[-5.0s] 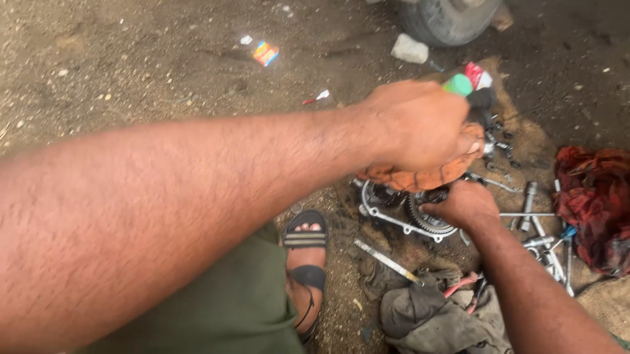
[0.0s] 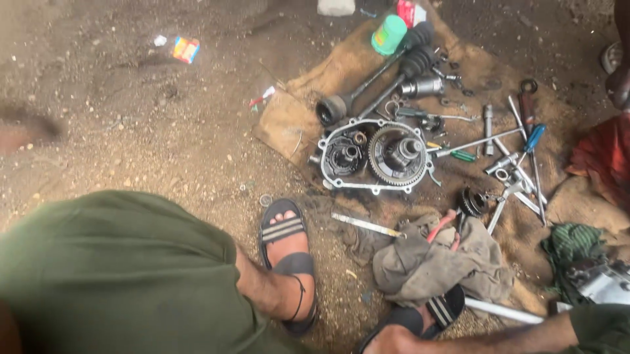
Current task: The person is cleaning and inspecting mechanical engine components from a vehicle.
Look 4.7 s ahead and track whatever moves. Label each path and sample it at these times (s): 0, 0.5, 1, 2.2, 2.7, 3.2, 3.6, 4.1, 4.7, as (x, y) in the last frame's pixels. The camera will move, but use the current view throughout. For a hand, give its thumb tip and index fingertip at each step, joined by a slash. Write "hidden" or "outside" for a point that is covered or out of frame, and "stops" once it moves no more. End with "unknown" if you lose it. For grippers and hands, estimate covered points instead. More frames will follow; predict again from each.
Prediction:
orange cloth with black stripes: hidden hidden (55, 78) (235, 118) (236, 118) (244, 115) (248, 124) (253, 115) (350, 127)
large steel differential gear: (398, 154) (398, 154) (398, 154) (386, 152) (388, 149) (388, 149) (380, 151) (390, 147) (382, 152)

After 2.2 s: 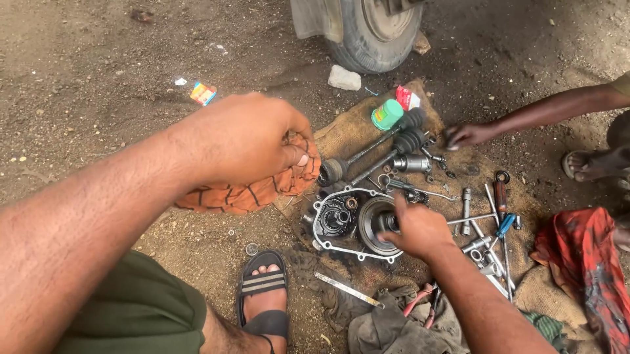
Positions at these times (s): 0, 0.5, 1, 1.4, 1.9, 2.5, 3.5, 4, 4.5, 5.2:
orange cloth with black stripes: (258, 187) (258, 187) (267, 186) (268, 194) (274, 185) (366, 215) (293, 255) (296, 250) stops
left hand: (296, 160)/(307, 136) (304, 159)/(311, 139) (304, 160)/(311, 142) (304, 168)/(312, 147) (310, 165)/(318, 147) (392, 203)/(396, 194) (297, 249)/(303, 244) (287, 236)/(294, 225) (289, 231)/(295, 223) (291, 232)/(296, 222)
right hand: (379, 241)/(394, 200) (420, 212)/(451, 198) (403, 247)/(412, 202) (385, 244)/(375, 191) (387, 210)/(416, 180) (401, 224)/(399, 224) (385, 245)/(402, 214) (379, 239)/(400, 197) (401, 197)/(431, 199) (392, 218)/(402, 215)

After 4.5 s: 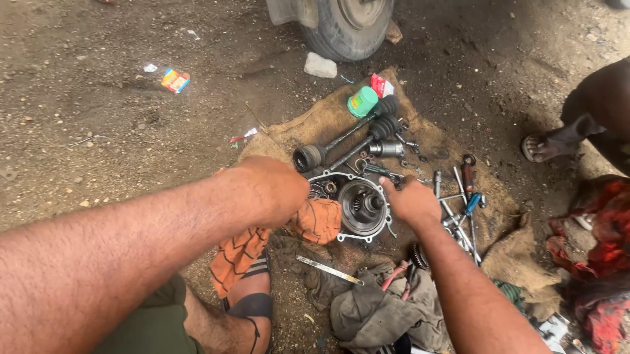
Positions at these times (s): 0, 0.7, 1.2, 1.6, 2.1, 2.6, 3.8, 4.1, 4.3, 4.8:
right hand: (381, 181)/(409, 183) (373, 202)/(382, 199) (367, 225)/(369, 186) (371, 186)/(399, 190) (367, 203)/(379, 197) (378, 207)/(370, 192) (362, 205)/(373, 185) (370, 206)/(377, 191) (370, 203)/(379, 199) (374, 199)/(376, 198)

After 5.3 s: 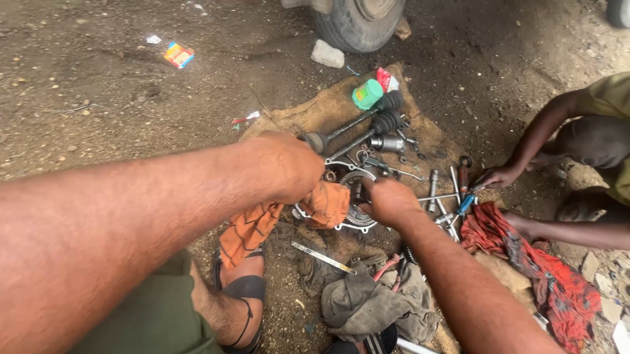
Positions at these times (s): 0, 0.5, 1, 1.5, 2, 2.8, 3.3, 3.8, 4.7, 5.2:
orange cloth with black stripes: (287, 212) (289, 207) (407, 224) (311, 226) (338, 180) (362, 178) (396, 240) (287, 255) (308, 238) (290, 188)
small dark steel gear with splined bore: (409, 253) (409, 253) (409, 253) (409, 253) (409, 253) (409, 253) hidden hidden (418, 244) (373, 186)
large steel differential gear: (358, 200) (361, 198) (373, 214) stops
left hand: (287, 194)/(293, 184) (287, 186)/(291, 179) (387, 248)/(373, 226) (314, 219)/(302, 216) (342, 178)/(336, 164) (361, 211)/(377, 183) (357, 190)/(347, 161) (359, 260)/(385, 237) (235, 231)/(253, 220) (268, 230)/(287, 218)
right hand: (363, 212)/(365, 186) (366, 180)/(396, 175) (340, 283)/(326, 258) (343, 282)/(338, 269) (406, 250)/(416, 256) (374, 206)/(385, 168) (467, 221)/(443, 201) (403, 229)/(396, 223) (413, 242)/(423, 248) (418, 198)/(413, 178)

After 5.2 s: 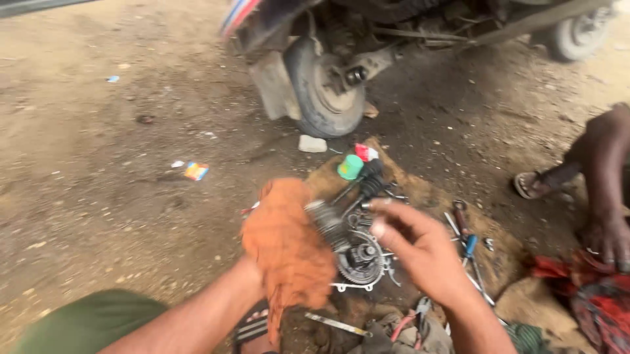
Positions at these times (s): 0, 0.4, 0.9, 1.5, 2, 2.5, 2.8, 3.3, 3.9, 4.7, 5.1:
orange cloth with black stripes: (283, 246) (299, 269) (277, 247) (292, 242) (317, 299) (262, 282) (315, 287) (314, 288) (319, 302) (363, 295) (363, 294)
small dark steel gear with splined bore: (330, 225) (320, 257) hidden hidden (336, 289) (331, 283) (328, 279) (324, 272) (325, 275) stops
left hand: (269, 285)/(285, 272) (276, 266)/(298, 255) (313, 248)/(348, 252) (311, 250)/(338, 256) (310, 250)/(345, 260) (267, 259)/(290, 250) (281, 261)/(297, 254) (296, 238)/(328, 236) (326, 247)/(338, 274) (305, 231)/(335, 247) (300, 233)/(320, 253)
right hand: (374, 230)/(372, 216) (376, 221)/(346, 222) (274, 339)/(261, 273) (318, 242)/(304, 213) (398, 193)/(370, 197) (271, 259)/(269, 228) (327, 219)/(313, 230) (397, 284)/(390, 247) (341, 325)/(342, 306) (461, 317)/(482, 285) (468, 298)/(486, 276)

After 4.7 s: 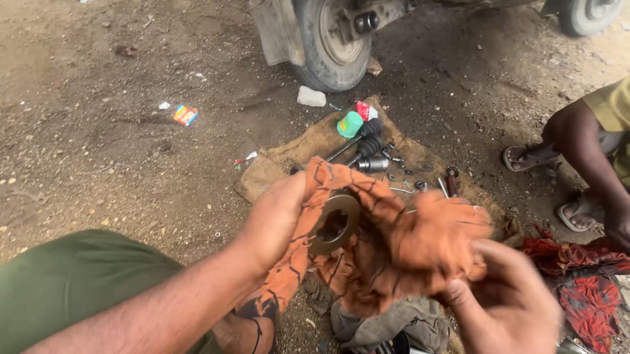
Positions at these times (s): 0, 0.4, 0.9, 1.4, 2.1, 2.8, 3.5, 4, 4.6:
orange cloth with black stripes: (369, 241) (367, 242) (326, 267) (324, 264) (326, 236) (332, 235) (348, 244) (323, 281) (359, 269)
small dark steel gear with splined bore: (333, 224) (328, 224) hidden hidden hidden hidden hidden hidden (335, 253)
left hand: (317, 172)/(345, 192) (308, 176)/(327, 199) (325, 200)/(346, 219) (328, 208)/(351, 228) (317, 185)/(347, 188) (332, 193)/(351, 205) (329, 211)/(354, 225) (334, 242)/(347, 257) (329, 218)/(349, 235)
right hand: (463, 266)/(487, 238) (470, 251)/(488, 232) (320, 305)/(351, 223) (330, 285)/(351, 217) (338, 258)/(389, 193) (340, 260)/(363, 217) (376, 282)/(383, 236) (339, 318)/(316, 291) (427, 272)/(466, 219)

